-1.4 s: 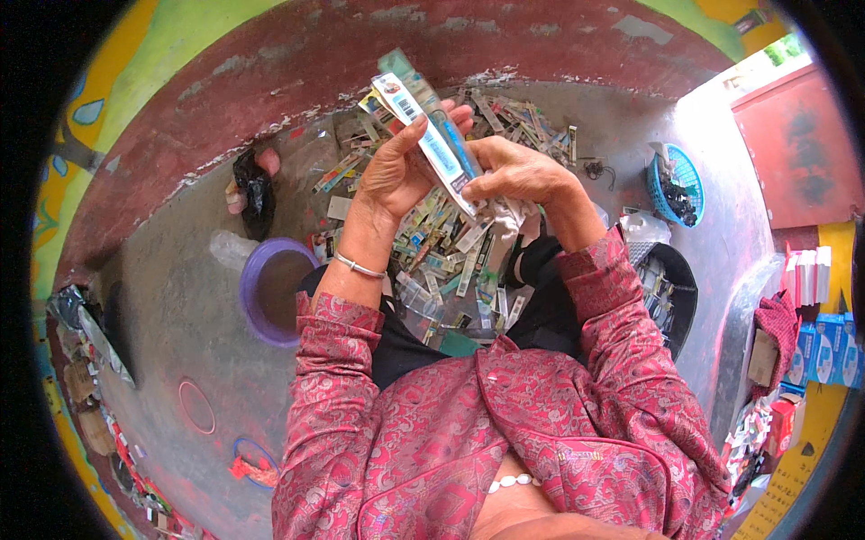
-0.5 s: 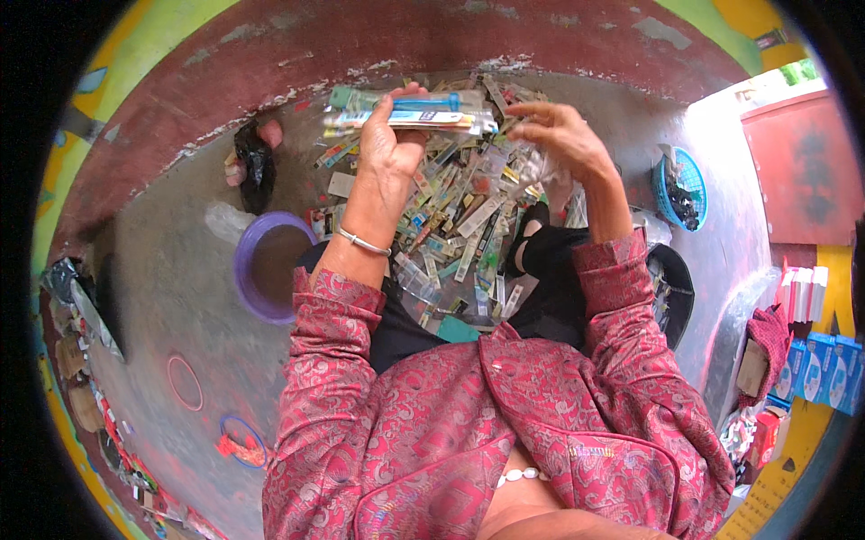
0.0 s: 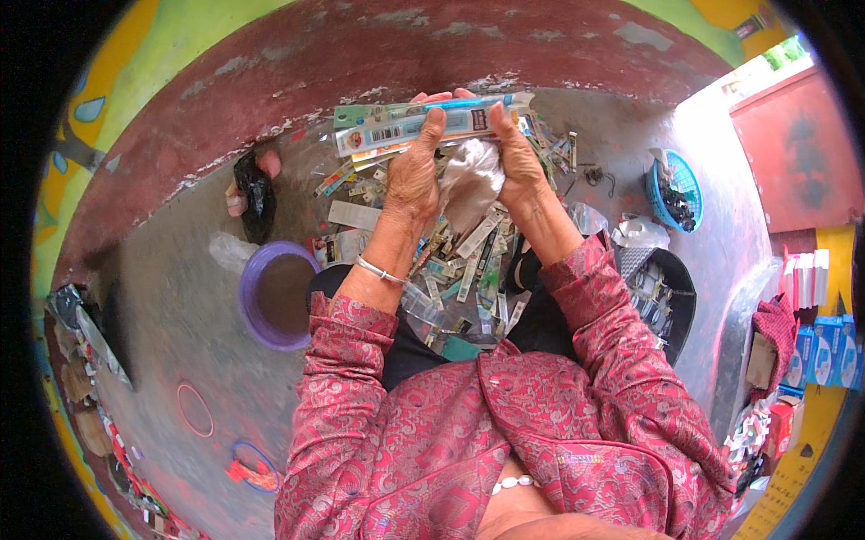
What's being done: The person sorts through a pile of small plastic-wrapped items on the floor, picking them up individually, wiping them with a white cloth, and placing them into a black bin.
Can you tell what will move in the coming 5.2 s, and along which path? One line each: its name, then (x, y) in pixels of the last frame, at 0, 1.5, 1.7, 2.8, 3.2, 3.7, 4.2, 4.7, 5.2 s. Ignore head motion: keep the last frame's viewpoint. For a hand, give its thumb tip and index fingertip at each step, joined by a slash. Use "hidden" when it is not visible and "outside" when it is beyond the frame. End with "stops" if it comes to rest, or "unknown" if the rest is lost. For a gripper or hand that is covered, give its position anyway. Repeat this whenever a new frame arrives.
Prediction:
bunch of packaged toothbrushes: (430, 124) (483, 156) (488, 160) (427, 134) (431, 129) (466, 184) (475, 160) (466, 155) (466, 156)
white cloth: (470, 181) (548, 163) (539, 167) (489, 215) (511, 231) (452, 157) (564, 99) (557, 129) (510, 183)
left hand: (438, 109)/(444, 95) (502, 196)/(512, 179) (504, 195)/(513, 183) (448, 133)/(455, 114) (464, 140)/(466, 119) (493, 188)/(495, 163) (490, 180)/(502, 163) (486, 169)/(497, 160) (481, 161)/(488, 161)
right hand: (495, 104)/(465, 100) (535, 103)/(517, 87) (536, 92)/(508, 97) (472, 164)/(482, 157) (477, 180)/(486, 177) (455, 142)/(457, 128) (575, 73)/(575, 78) (573, 76)/(571, 94) (487, 134)/(481, 139)

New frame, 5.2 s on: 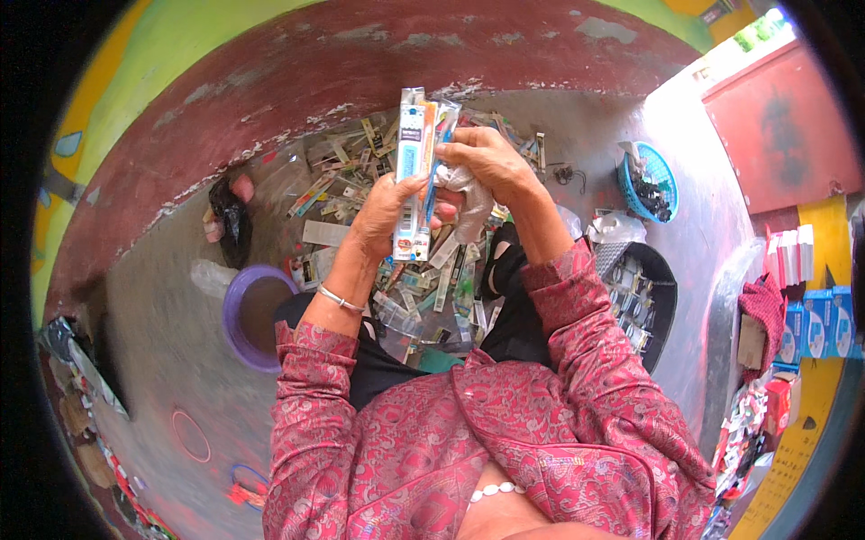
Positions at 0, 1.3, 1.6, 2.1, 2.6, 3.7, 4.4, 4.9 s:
bunch of packaged toothbrushes: (420, 173) (410, 164) (413, 157) (417, 159) (418, 166) (394, 165) (391, 158) (389, 170)
white cloth: (466, 196) (454, 179) (460, 199) (480, 186) (489, 146) (525, 137) (435, 170) (487, 226)
left hand: (433, 178)/(443, 176) (438, 198)/(436, 186) (442, 202)/(441, 188) (442, 190)/(443, 174) (443, 202)/(443, 180) (414, 172)/(420, 173) (394, 169)/(412, 158) (410, 181)/(414, 166)
right hand: (440, 149)/(436, 154) (446, 127)/(470, 143) (430, 153)/(442, 155) (468, 129)/(480, 125) (497, 98)/(504, 101) (556, 87)/(551, 100) (422, 215)/(429, 212) (474, 165)/(485, 148)

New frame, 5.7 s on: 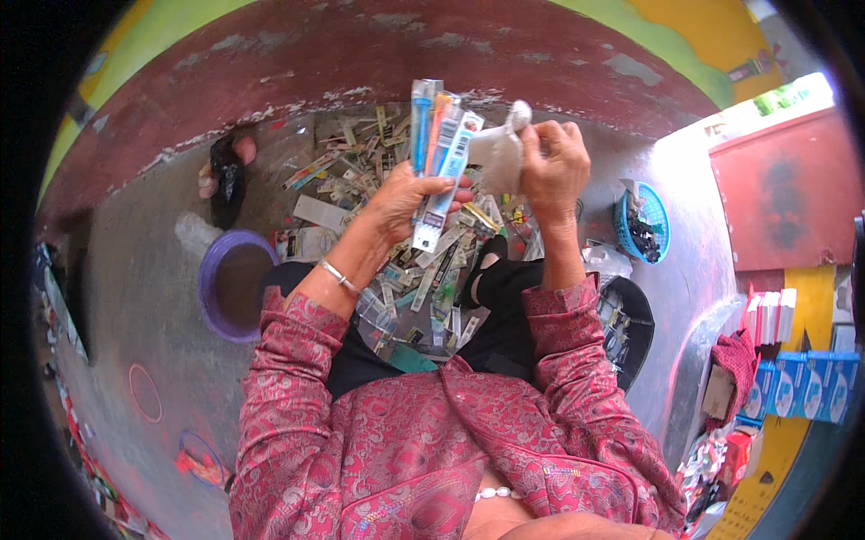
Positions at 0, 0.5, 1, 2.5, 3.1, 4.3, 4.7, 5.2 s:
bunch of packaged toothbrushes: (438, 159) (452, 128) (491, 133) (454, 163) (456, 172) (447, 175) (428, 177) (398, 142)
white cloth: (499, 151) (424, 177) (487, 183) (482, 203) (492, 199) (494, 198) (514, 135) (516, 172)
left hand: (451, 180)/(457, 170) (465, 177)/(470, 175) (496, 180)/(505, 177) (460, 197)/(461, 192) (465, 195)/(465, 184) (454, 187)/(459, 188) (438, 185)/(439, 188) (412, 154)/(423, 157)
right hand: (528, 130)/(532, 134) (457, 137)/(478, 126) (518, 136)/(513, 129) (460, 148)/(478, 153) (486, 155)/(483, 138) (488, 148)/(486, 158) (475, 132)/(475, 132) (531, 107)/(517, 123)

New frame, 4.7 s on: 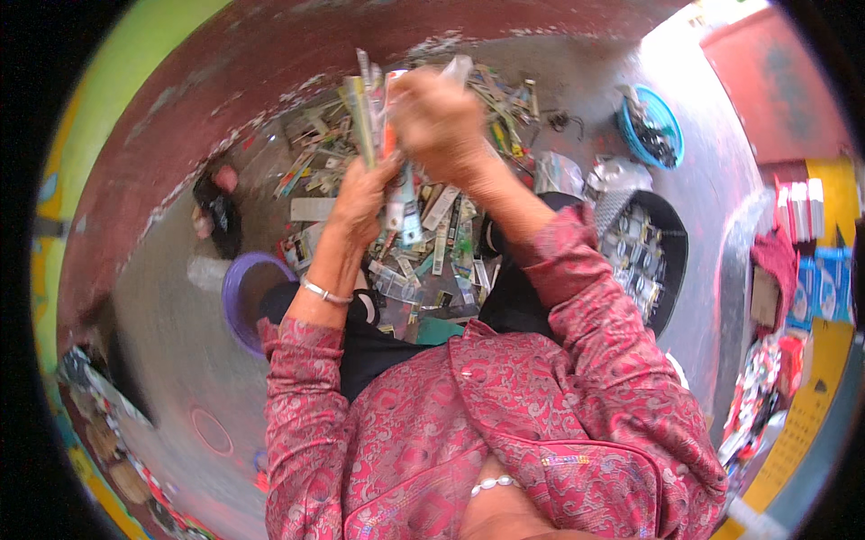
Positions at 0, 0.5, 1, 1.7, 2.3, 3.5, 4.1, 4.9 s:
bunch of packaged toothbrushes: (383, 148) (333, 128) (379, 148) (392, 127) (376, 145) (386, 135) (387, 142) (388, 147)
white cloth: (456, 73) (478, 112) (453, 162) (437, 150) (441, 139) (437, 163) (438, 154) (465, 68)
left hand: (396, 153)/(400, 155) (350, 135)/(368, 132) (383, 157)/(411, 162) (414, 159)/(417, 160) (395, 151)/(399, 144) (415, 169)/(412, 143) (401, 152)/(406, 144) (410, 157)/(414, 153)
right hand: (409, 87)/(411, 86) (467, 37)/(463, 59) (396, 115)/(382, 108) (403, 89)/(404, 90) (432, 75)/(424, 65) (396, 103)/(408, 92) (407, 98)/(395, 80) (481, 25)/(485, 16)

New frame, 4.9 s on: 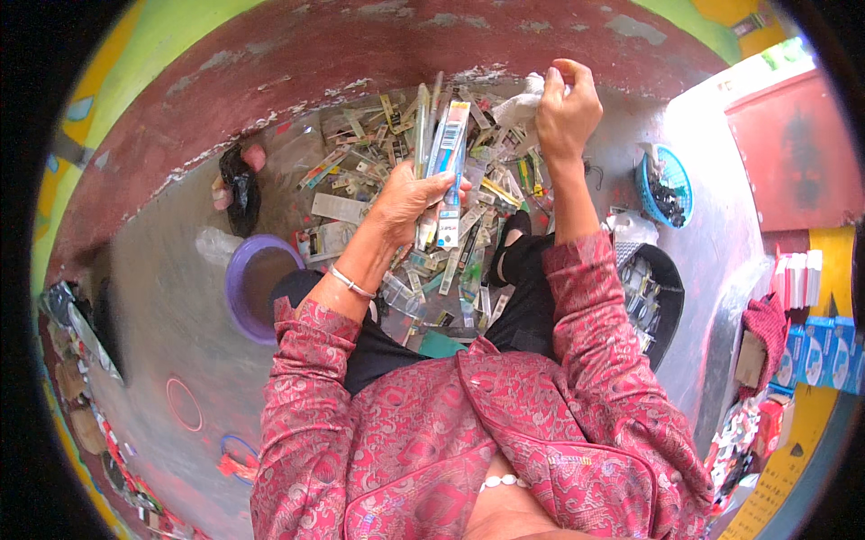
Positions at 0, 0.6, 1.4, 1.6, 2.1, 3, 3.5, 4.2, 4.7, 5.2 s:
bunch of packaged toothbrushes: (439, 162) (427, 157) (407, 145) (404, 144) (410, 153) (398, 144) (394, 138) (433, 154) (435, 176) (449, 161)
white cloth: (520, 105) (523, 99) (449, 140) (446, 135) (464, 155) (481, 156) (483, 160) (456, 103) (464, 131) (537, 124)
left hand: (458, 175)/(460, 172) (443, 173)/(445, 166) (425, 153)/(434, 149) (426, 146)/(435, 139) (429, 161)/(429, 162) (416, 146)/(420, 144) (415, 138)/(420, 137) (460, 172)/(456, 165) (463, 183)/(462, 178) (462, 184)/(465, 178)
right hand: (543, 70)/(547, 63) (538, 75)/(530, 71) (482, 112)/(478, 90) (478, 118)/(483, 113) (490, 109)/(490, 118) (528, 92)/(521, 102) (486, 107)/(472, 116) (463, 117)/(461, 103) (438, 142)/(444, 127) (561, 71)/(549, 82)

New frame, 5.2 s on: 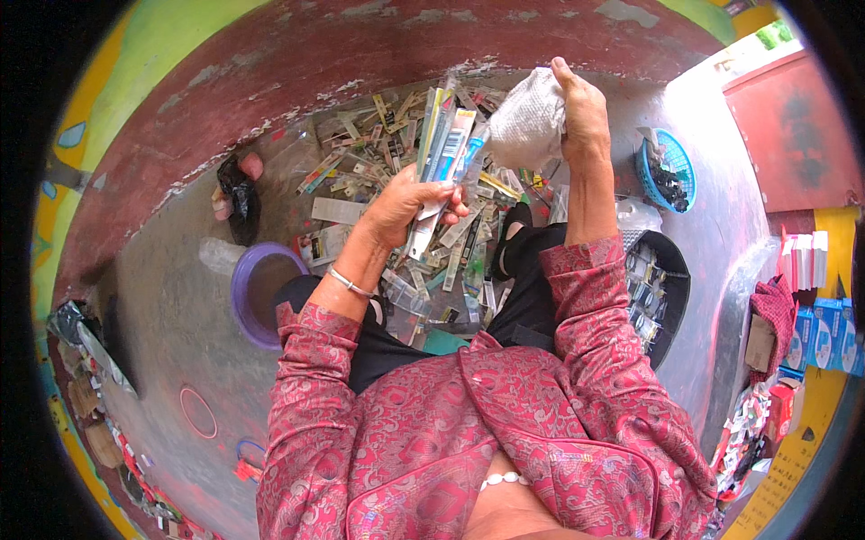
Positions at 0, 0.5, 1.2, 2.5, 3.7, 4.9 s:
white cloth: (528, 119) (503, 144) (506, 130) (495, 169) (530, 126) (478, 168)
left hand: (455, 185)/(458, 178) (455, 187)/(463, 180) (464, 194)/(464, 192) (460, 187)/(462, 168) (425, 198)/(435, 161) (433, 161)/(453, 159)
right hand: (549, 63)/(539, 75) (490, 113)/(482, 103) (440, 123)/(450, 118) (492, 112)/(491, 103) (540, 84)/(541, 86) (444, 120)/(445, 127)

